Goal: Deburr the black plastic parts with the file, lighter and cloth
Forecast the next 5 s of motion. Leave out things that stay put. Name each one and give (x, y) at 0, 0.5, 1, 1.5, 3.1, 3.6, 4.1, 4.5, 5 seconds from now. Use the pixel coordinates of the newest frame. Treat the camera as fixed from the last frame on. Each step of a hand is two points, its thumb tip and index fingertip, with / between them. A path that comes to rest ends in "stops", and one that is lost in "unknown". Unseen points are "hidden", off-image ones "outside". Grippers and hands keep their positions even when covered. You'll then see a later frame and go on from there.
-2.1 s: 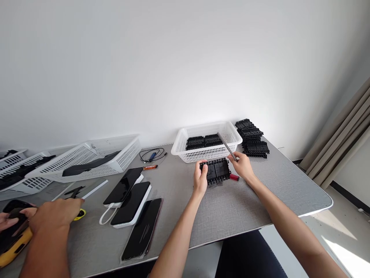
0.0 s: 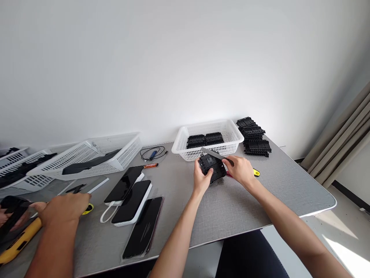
black plastic part: (212, 168) (212, 167) (210, 165) (221, 168) (218, 161) (212, 161) stops
metal file with yellow and black handle: (229, 161) (230, 162) (232, 159) (233, 152) (239, 153) (237, 155) (233, 164) stops
left hand: (212, 168)/(203, 157) (212, 168)/(203, 157) (210, 167)/(200, 157) (219, 174)/(216, 162) (207, 160)/(211, 160) (210, 164)/(207, 162) (212, 169)/(208, 161) stops
right hand: (224, 160)/(226, 165) (224, 160)/(227, 165) (226, 158)/(227, 161) (221, 160)/(230, 153) (229, 154)/(230, 152) (233, 150)/(243, 162) (223, 162)/(236, 169) stops

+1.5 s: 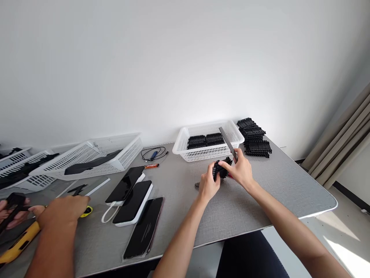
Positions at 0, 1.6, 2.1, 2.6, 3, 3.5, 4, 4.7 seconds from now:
black plastic part: (221, 168) (219, 162) (213, 161) (214, 160) (214, 159) (212, 160) (211, 160) (207, 159)
metal file with yellow and black handle: (234, 153) (240, 153) (237, 155) (233, 164) (233, 165) (234, 164) (236, 160) (239, 158)
left hand: (220, 174)/(217, 163) (207, 160)/(212, 160) (210, 165)/(207, 162) (213, 169)/(208, 162) (212, 169)/(207, 162) (212, 169)/(207, 161) (205, 162)/(204, 160) (202, 161)/(200, 160)
right hand: (221, 161)/(231, 154) (229, 154)/(230, 153) (233, 150)/(243, 162) (223, 162)/(236, 169) (223, 162)/(236, 170) (223, 161)/(236, 169) (227, 157)/(240, 166) (229, 153)/(242, 164)

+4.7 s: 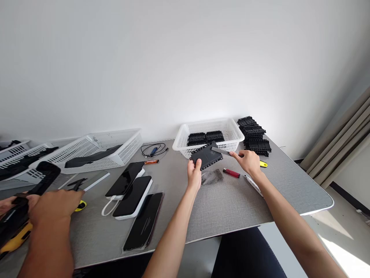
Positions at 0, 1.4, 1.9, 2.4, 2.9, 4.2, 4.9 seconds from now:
black plastic part: (206, 156) (208, 167) (206, 168) (203, 167) (203, 167) (204, 167) (210, 169)
metal file with yellow and black handle: (239, 156) (229, 166) (230, 166) (232, 165) (232, 164) (231, 164) (228, 162)
left hand: (201, 158)/(200, 157) (216, 167)/(199, 163) (208, 168)/(194, 166) (206, 166)/(191, 166) (206, 167)/(191, 166) (206, 167)/(191, 166) (212, 168)/(200, 168)
right hand: (229, 151)/(241, 162) (221, 173)/(218, 170) (222, 160)/(232, 169) (221, 163)/(231, 170) (221, 162)/(231, 170) (221, 162)/(230, 169) (219, 167)/(231, 168)

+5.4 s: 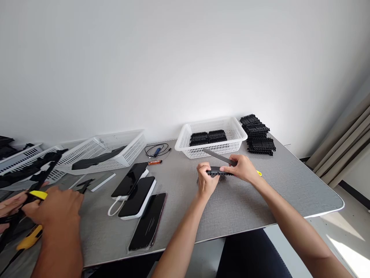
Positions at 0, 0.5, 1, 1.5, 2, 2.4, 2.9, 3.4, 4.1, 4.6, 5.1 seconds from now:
black plastic part: (219, 171) (217, 163) (215, 162) (214, 165) (216, 165) (216, 165) (214, 164) (215, 165) (216, 165) (215, 159) (207, 163)
metal file with yellow and black handle: (231, 162) (240, 160) (234, 161) (245, 158) (241, 162) (241, 162) (245, 160) (249, 156) (236, 157) (233, 159) (240, 154)
left hand: (217, 169)/(210, 171) (226, 172)/(211, 168) (214, 161)/(204, 155) (214, 164)/(205, 162) (215, 166)/(208, 164) (215, 166)/(207, 165) (214, 165)/(204, 164) (215, 165)/(205, 163) (214, 164)/(209, 164) unknown
right hand: (220, 167)/(233, 168) (228, 160)/(233, 166) (226, 165)/(229, 165) (230, 155)/(243, 165) (228, 159)/(241, 167) (229, 159)/(242, 166) (233, 157)/(246, 164) (236, 153)/(245, 162) (225, 163)/(230, 164) (223, 168)/(228, 166) (233, 155)/(233, 156)

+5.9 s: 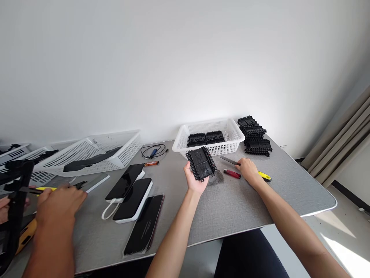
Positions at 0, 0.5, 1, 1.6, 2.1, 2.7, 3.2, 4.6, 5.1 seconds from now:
black plastic part: (201, 163) (202, 163) (204, 162) (215, 160) (216, 158) (208, 162) (195, 163) (194, 163) (201, 166)
small gray cloth: (216, 178) (216, 178) (216, 178) (216, 178) (216, 178) (216, 178) (208, 182) (210, 172) (205, 155)
left hand: (189, 159)/(200, 154) (190, 159)/(201, 155) (193, 159)/(202, 157) (206, 161)/(203, 161) (209, 162)/(206, 158) (194, 158)/(210, 155) (178, 159)/(193, 153) (179, 158)/(192, 154) (189, 157)/(204, 155)
right hand: (237, 166)/(238, 167) (239, 166)/(239, 167) (225, 162)/(224, 154) (222, 164)/(219, 161) (223, 160)/(223, 159) (215, 162)/(220, 164) (207, 186)/(205, 181) (223, 176)/(211, 168) (216, 163)/(207, 150)

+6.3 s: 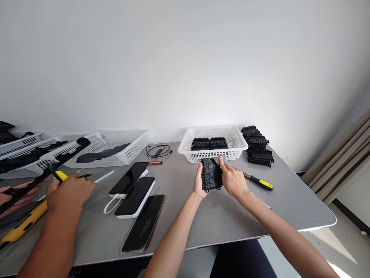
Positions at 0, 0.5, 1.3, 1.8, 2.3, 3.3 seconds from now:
black plastic part: (212, 174) (202, 169) (205, 172) (203, 169) (205, 172) (203, 172)
small gray cloth: (218, 161) (219, 184) (212, 161) (211, 179) (210, 159) (207, 159)
left hand: (202, 163)/(216, 164) (190, 160)/(203, 159) (197, 161)/(209, 159) (191, 160)/(204, 159) (197, 161)/(209, 159) (195, 162)/(208, 159)
right hand: (224, 172)/(220, 157) (224, 183)/(219, 178) (214, 174)/(211, 161) (216, 188)/(212, 184) (214, 168)/(210, 156) (213, 170)/(207, 157)

